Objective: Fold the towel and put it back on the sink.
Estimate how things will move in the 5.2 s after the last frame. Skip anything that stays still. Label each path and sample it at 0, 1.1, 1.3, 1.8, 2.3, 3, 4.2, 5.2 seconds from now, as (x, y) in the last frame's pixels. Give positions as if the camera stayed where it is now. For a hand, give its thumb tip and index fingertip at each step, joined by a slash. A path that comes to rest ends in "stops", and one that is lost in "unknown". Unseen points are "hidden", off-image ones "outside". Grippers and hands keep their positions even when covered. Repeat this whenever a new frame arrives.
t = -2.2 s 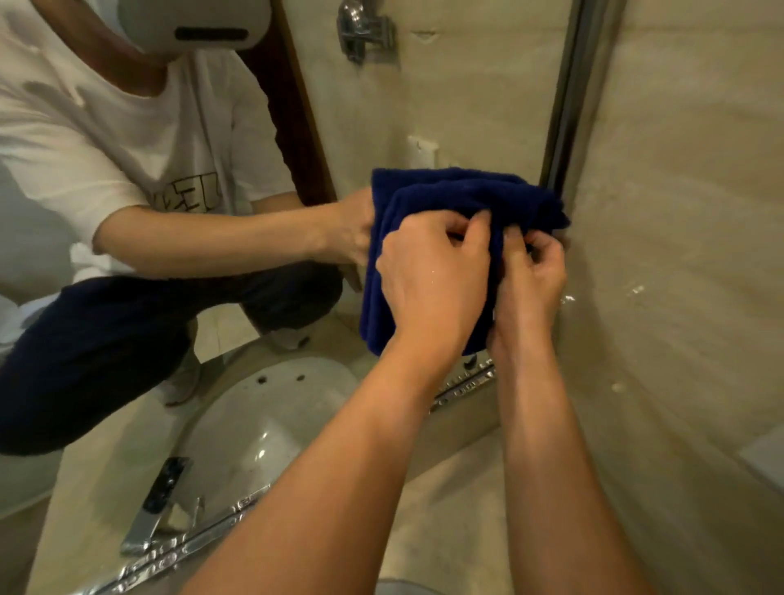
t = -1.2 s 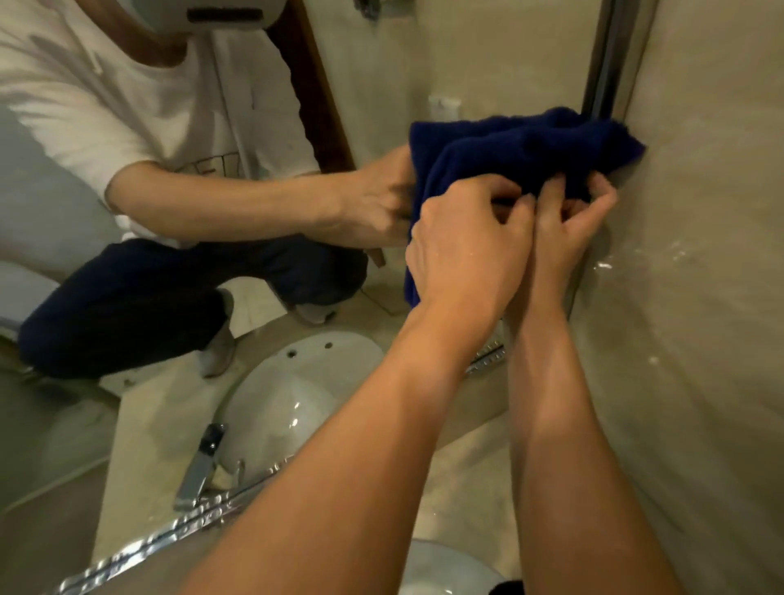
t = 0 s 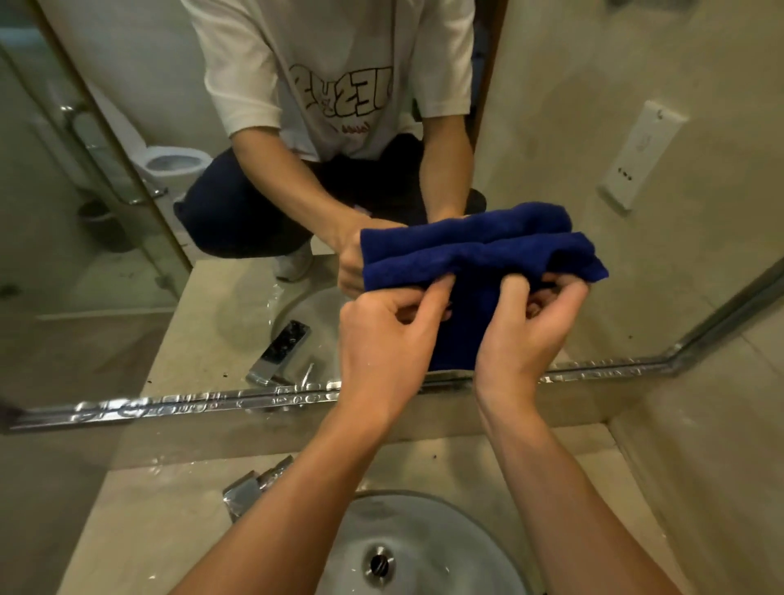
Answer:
dark blue towel: (475, 282) (150, 324) (63, 332) outside (20, 358) (162, 344) (509, 320) (670, 324)
left hand: (446, 279)/(455, 299) (98, 312)/(127, 327) (5, 316)/(38, 332) outside outside (125, 336)/(120, 340) (484, 314)/(474, 314) (740, 335)/(682, 317)
right hand: (517, 271)/(539, 265) (180, 301)/(197, 293) (89, 307)/(113, 298) outside (49, 343)/(78, 336) (189, 336)/(205, 322) (544, 301)/(549, 305) (727, 318)/(730, 311)

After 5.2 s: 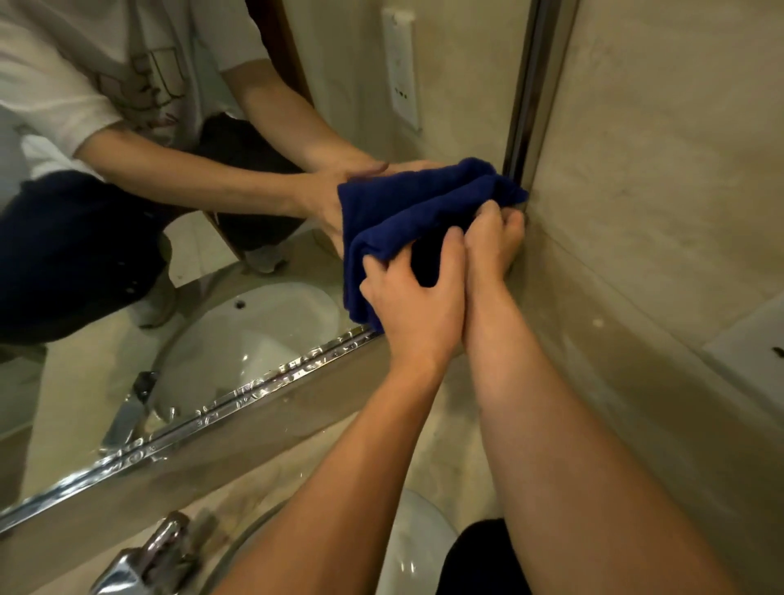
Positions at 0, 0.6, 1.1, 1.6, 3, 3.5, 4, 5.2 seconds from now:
dark blue towel: (429, 239) (454, 238) (481, 263) (452, 286) (420, 312) (322, 371) (348, 355) (267, 400)
left hand: (456, 231)/(431, 229) (426, 215)/(445, 247) (436, 252)/(472, 272) (445, 310)/(441, 295) (414, 318)/(419, 329) (307, 377)/(311, 385) (334, 360)/(335, 366) (252, 407)/(248, 405)
right hand: (486, 210)/(486, 202) (481, 237)/(501, 216) (517, 237)/(518, 222) (469, 280)/(484, 262) (434, 304)/(442, 300) (343, 361)/(349, 364) (366, 337)/(371, 331) (286, 381)/(292, 381)

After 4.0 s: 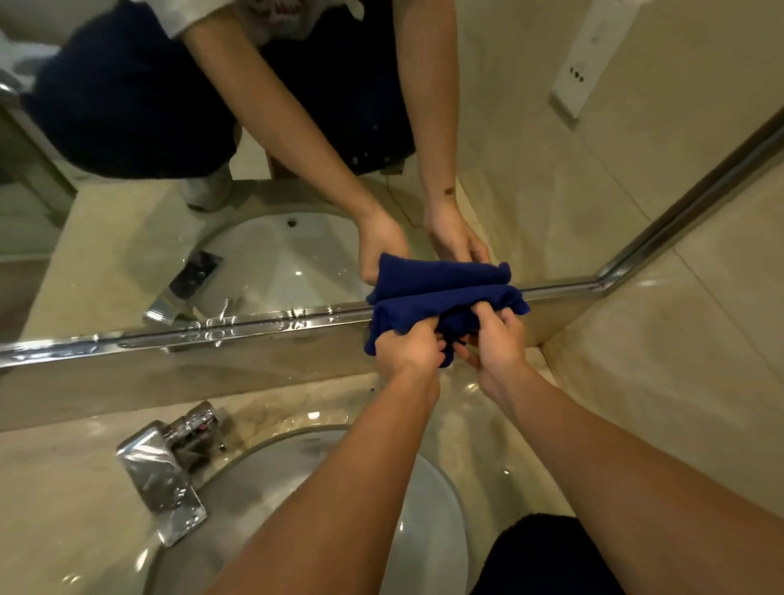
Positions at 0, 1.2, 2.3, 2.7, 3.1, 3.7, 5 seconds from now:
dark blue towel: (446, 313) (358, 327) (148, 351) (19, 365) outside outside (262, 339)
left hand: (432, 313)/(432, 319) (345, 328)/(338, 325) (119, 355)/(123, 356) outside outside outside (233, 343)/(228, 338)
right hand: (472, 303)/(471, 298) (382, 316)/(386, 318) (170, 344)/(183, 337) (70, 352)/(61, 359) outside (2, 368)/outside (290, 329)/(294, 332)

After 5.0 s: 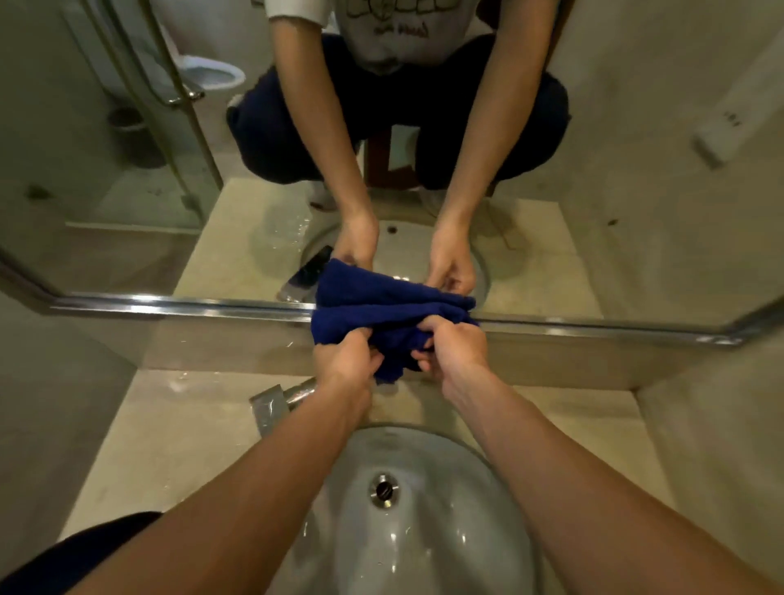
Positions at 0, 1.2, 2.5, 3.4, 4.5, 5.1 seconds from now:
dark blue towel: (392, 331) (657, 344) (239, 321) (60, 343) (255, 365) (225, 387)
left hand: (369, 330)/(360, 325) (649, 345)/(632, 346) (211, 318)/(209, 317) (26, 342)/(2, 379) (276, 382)/(226, 324) (107, 327)/(148, 306)
right hand: (418, 327)/(423, 330) (698, 338)/(713, 328) (276, 312)/(308, 307) (103, 341)/(113, 325) (280, 365)/(243, 358) (312, 391)/(269, 352)

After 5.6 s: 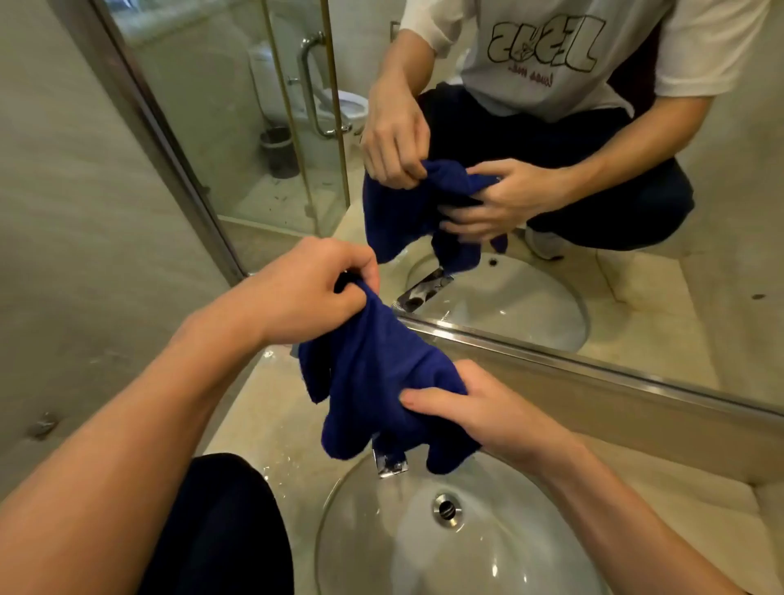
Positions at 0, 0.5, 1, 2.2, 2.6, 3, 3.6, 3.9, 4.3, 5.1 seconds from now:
dark blue towel: (380, 378) (395, 382) (406, 385) (253, 331) (261, 288) (277, 290) (329, 318) (396, 335) (526, 368) outside
left hand: (348, 291)/(376, 302) (301, 292)/(309, 299) (330, 302)/(393, 342) (204, 305)/(194, 296) (214, 258)/(209, 268) (251, 268)/(233, 266) (297, 296)/(300, 296) (370, 323)/(369, 317) (497, 355)/(499, 350) outside
right hand: (393, 396)/(399, 407) (436, 339)/(402, 320) (439, 339)/(413, 336) (296, 320)/(316, 345) (298, 286)/(294, 280) (308, 286)/(324, 290) (360, 316)/(367, 321) (439, 336)/(449, 342) (577, 369)/(593, 376) outside

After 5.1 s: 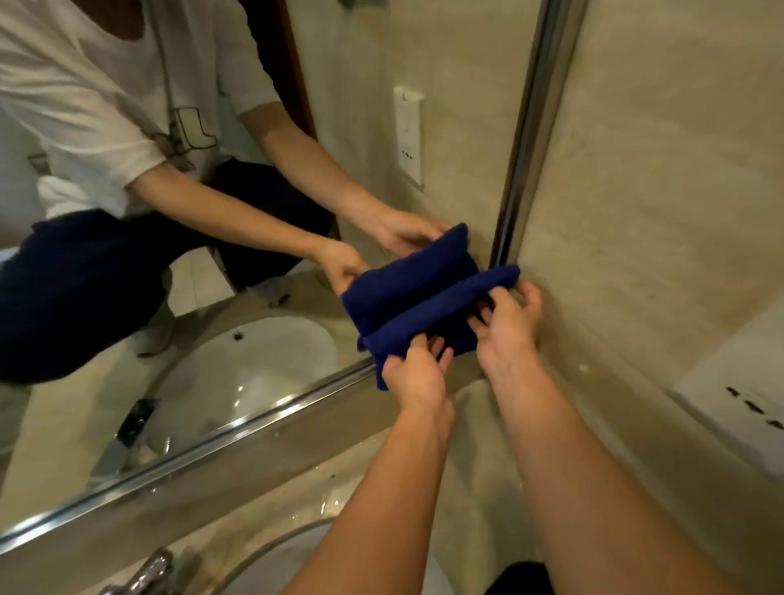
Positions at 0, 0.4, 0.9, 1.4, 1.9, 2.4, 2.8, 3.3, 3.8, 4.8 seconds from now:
dark blue towel: (443, 319) (445, 288) (412, 318) (329, 363) (207, 426) outside (5, 514) outside outside hidden
left hand: (424, 337)/(420, 330) (423, 286)/(439, 294) (389, 326)/(401, 329) (295, 377)/(315, 376) (152, 442)/(174, 444) outside outside outside outside unknown
right hand: (489, 289)/(507, 275) (488, 262)/(490, 270) (460, 300)/(463, 302) (378, 333)/(377, 336) (259, 392)/(269, 395) (40, 500)/(18, 504) (68, 482)/(56, 482) outside outside unknown

